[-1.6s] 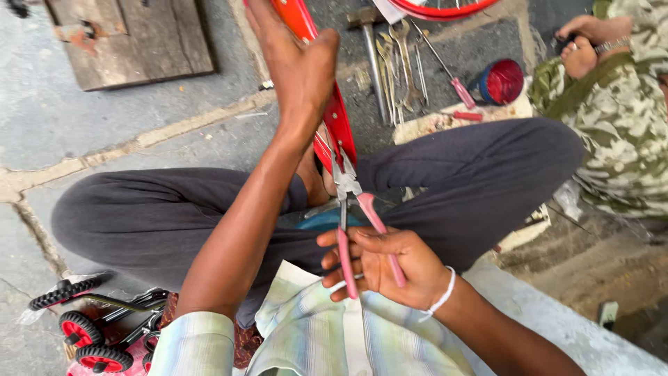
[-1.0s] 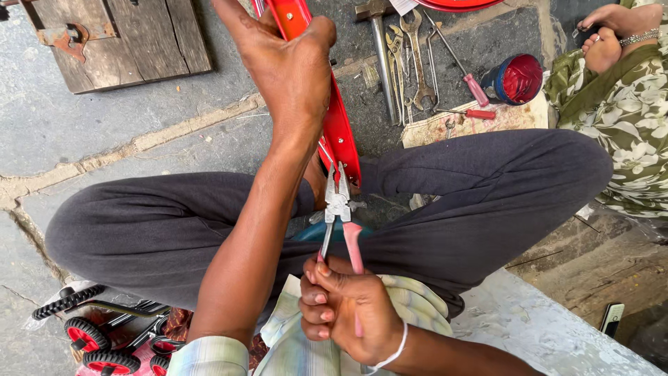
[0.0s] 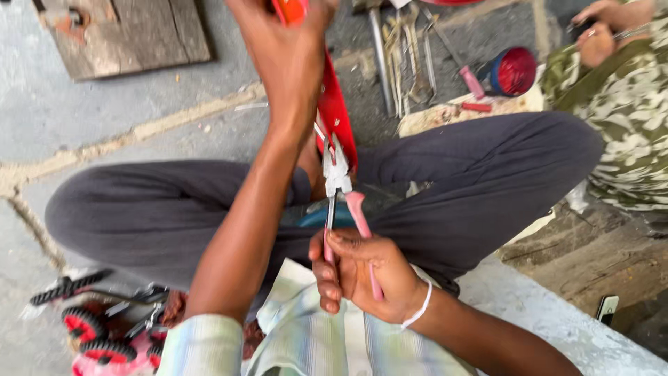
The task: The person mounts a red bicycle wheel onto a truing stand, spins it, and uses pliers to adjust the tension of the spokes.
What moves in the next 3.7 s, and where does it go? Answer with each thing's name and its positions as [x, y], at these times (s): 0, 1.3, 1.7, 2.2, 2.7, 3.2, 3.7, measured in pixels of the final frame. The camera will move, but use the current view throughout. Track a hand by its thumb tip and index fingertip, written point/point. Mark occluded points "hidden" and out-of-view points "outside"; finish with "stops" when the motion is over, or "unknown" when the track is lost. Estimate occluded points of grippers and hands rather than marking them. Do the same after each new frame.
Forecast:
pink-handled pliers: [343, 207] [351, 217] [361, 224] [347, 210] [354, 218] [351, 216] [363, 214]
right hand: [335, 233]/[319, 256] [342, 242]/[337, 265] [369, 240]/[323, 258] [330, 251]/[333, 265] [364, 253]/[325, 262] [350, 277]/[341, 268] [373, 253]/[337, 245]

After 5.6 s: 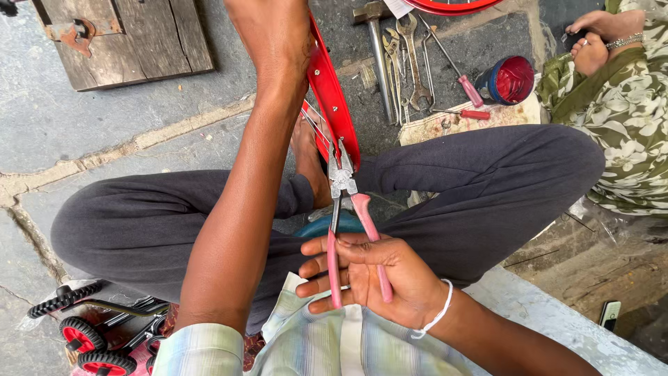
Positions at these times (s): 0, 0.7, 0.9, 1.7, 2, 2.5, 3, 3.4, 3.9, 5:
red spoked bicycle wheel: [322, 77] [324, 68] [315, 70] [329, 78] [290, 71] [249, 69] [272, 69] [274, 57] [281, 68] [291, 58]
pink-handled pliers: [348, 209] [331, 211] [343, 213] [331, 209] [344, 226] [405, 185] [389, 168] [389, 171] [386, 180] [388, 180]
left hand: outside outside/[287, 3] outside [311, 8]/outside [220, 3]/outside [323, 148]/[267, 116] [314, 100]/[260, 55] [323, 129]/[267, 81] [319, 96]/[277, 46] [332, 68]/[277, 19]
right hand: [346, 243]/[309, 252] [315, 247]/[310, 268] [331, 246]/[312, 262] [315, 240]/[310, 263] [343, 265]/[312, 264] [398, 201]/[370, 194] [385, 172]/[364, 176] [383, 172]/[363, 177] [382, 177]/[363, 183] [383, 179]/[362, 185]

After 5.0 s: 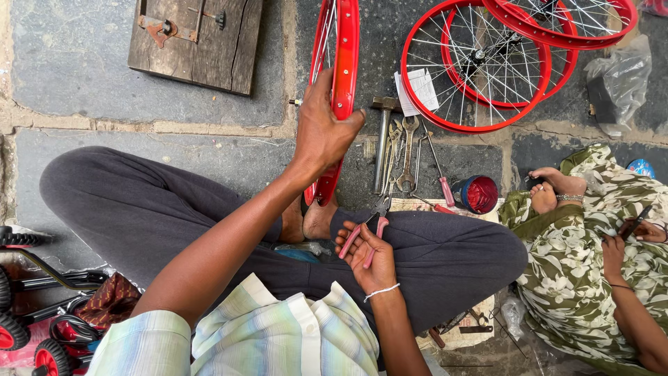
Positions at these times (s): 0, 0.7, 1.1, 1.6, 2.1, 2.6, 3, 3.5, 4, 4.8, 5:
red spoked bicycle wheel: [333, 96] [329, 101] [324, 112] [341, 110] [355, 129] [340, 128] [340, 122] [334, 130] [312, 134] [328, 150] [329, 153]
pink-handled pliers: [371, 228] [372, 227] [386, 223] [375, 247] [341, 272] [333, 250] [333, 228] [313, 224] [369, 163] hidden hidden
left hand: [360, 113]/[333, 69] [354, 125]/[328, 84] [339, 175]/[325, 132] [359, 124]/[308, 71] [386, 53]/[376, 40] [351, 66]/[342, 53] [352, 71]/[342, 61] [343, 75]/[331, 64] [326, 111]/[295, 61] [308, 124]/[288, 149] [303, 127]/[296, 155]
right hand: [366, 225]/[347, 225] [367, 228]/[348, 228] [376, 232]/[358, 226] [351, 291]/[337, 265] [325, 324]/[312, 300] [333, 288]/[301, 265] [332, 254]/[300, 249] [294, 249]/[279, 260] [355, 153]/[357, 163] [346, 148]/[344, 158] [345, 146]/[342, 158]

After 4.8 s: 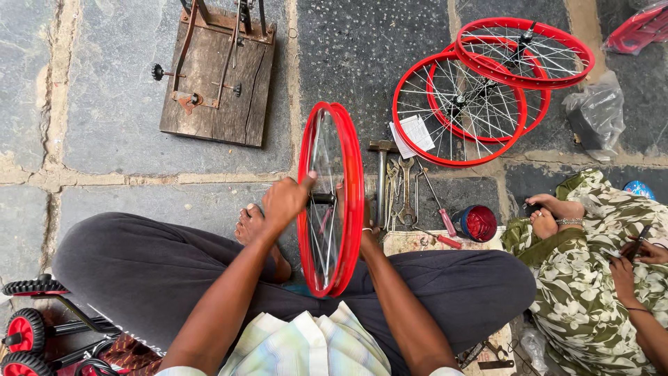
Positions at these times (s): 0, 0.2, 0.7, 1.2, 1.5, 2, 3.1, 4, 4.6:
left hand: [312, 176]/[295, 199] [307, 179]/[302, 204] [300, 181]/[295, 200] [299, 181]/[295, 202] [298, 183]/[293, 202] stops
right hand: [346, 196]/[345, 205] [346, 194]/[343, 205] [345, 193]/[341, 207] [344, 194]/[341, 210] [340, 194]/[339, 211] [339, 194]/[340, 208] [338, 186]/[340, 208] stops

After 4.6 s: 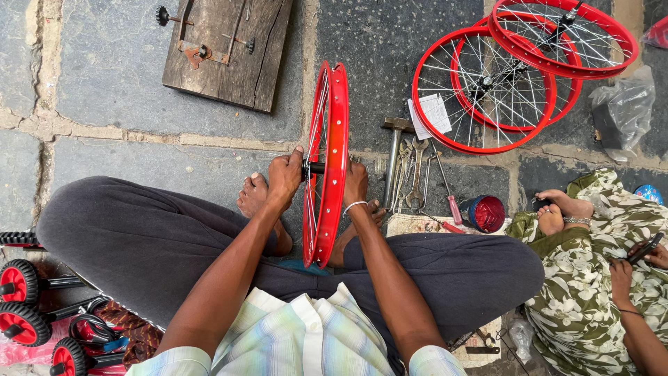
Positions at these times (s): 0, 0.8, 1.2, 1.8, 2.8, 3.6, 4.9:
red spoked bicycle wheel: [326, 166] [326, 168] [325, 168] [324, 167] [325, 168] [344, 185] [590, 18]
truing stand with wooden base: [228, 42] [228, 42] [228, 42] [228, 42] [228, 42] [228, 42] [263, 104]
left hand: [298, 147]/[297, 174] [298, 148]/[298, 177] [297, 149]/[297, 177] [297, 149]/[298, 177] [296, 149]/[298, 176] [297, 97]/[287, 97] [299, 119]/[299, 109]
right hand: [345, 153]/[341, 179] [343, 156]/[340, 180] [343, 155]/[340, 181] [342, 160]/[337, 179] [339, 162]/[336, 180] [335, 202]/[334, 199] [572, 95]/[564, 114]

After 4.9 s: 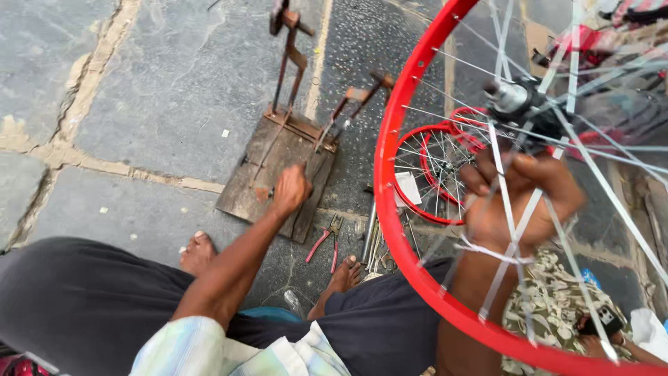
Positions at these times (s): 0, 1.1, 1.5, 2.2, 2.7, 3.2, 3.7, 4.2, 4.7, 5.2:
red spoked bicycle wheel: [538, 115] [360, 159] [369, 144] [365, 140] [360, 143] [363, 143] [368, 139] [359, 141] [390, 147] [390, 147]
truing stand with wooden base: [284, 157] [319, 212] stops
left hand: [304, 177]/[304, 169] [317, 158]/[322, 160] [323, 154]/[328, 156] [317, 148]/[319, 150] [322, 144]/[324, 146] [320, 138]/[325, 146] [324, 139]/[327, 145] [321, 140]/[320, 144] [284, 89]/[290, 100] [276, 47]/[267, 45]
right hand: [532, 163]/[528, 175] [413, 181]/[417, 174] [449, 172]/[450, 163] [423, 208]/[427, 168] [440, 185]/[421, 172] [446, 189]/[425, 178] [438, 186]/[424, 175] [428, 178]/[409, 172] [437, 162]/[416, 163] [402, 157]/[399, 161]

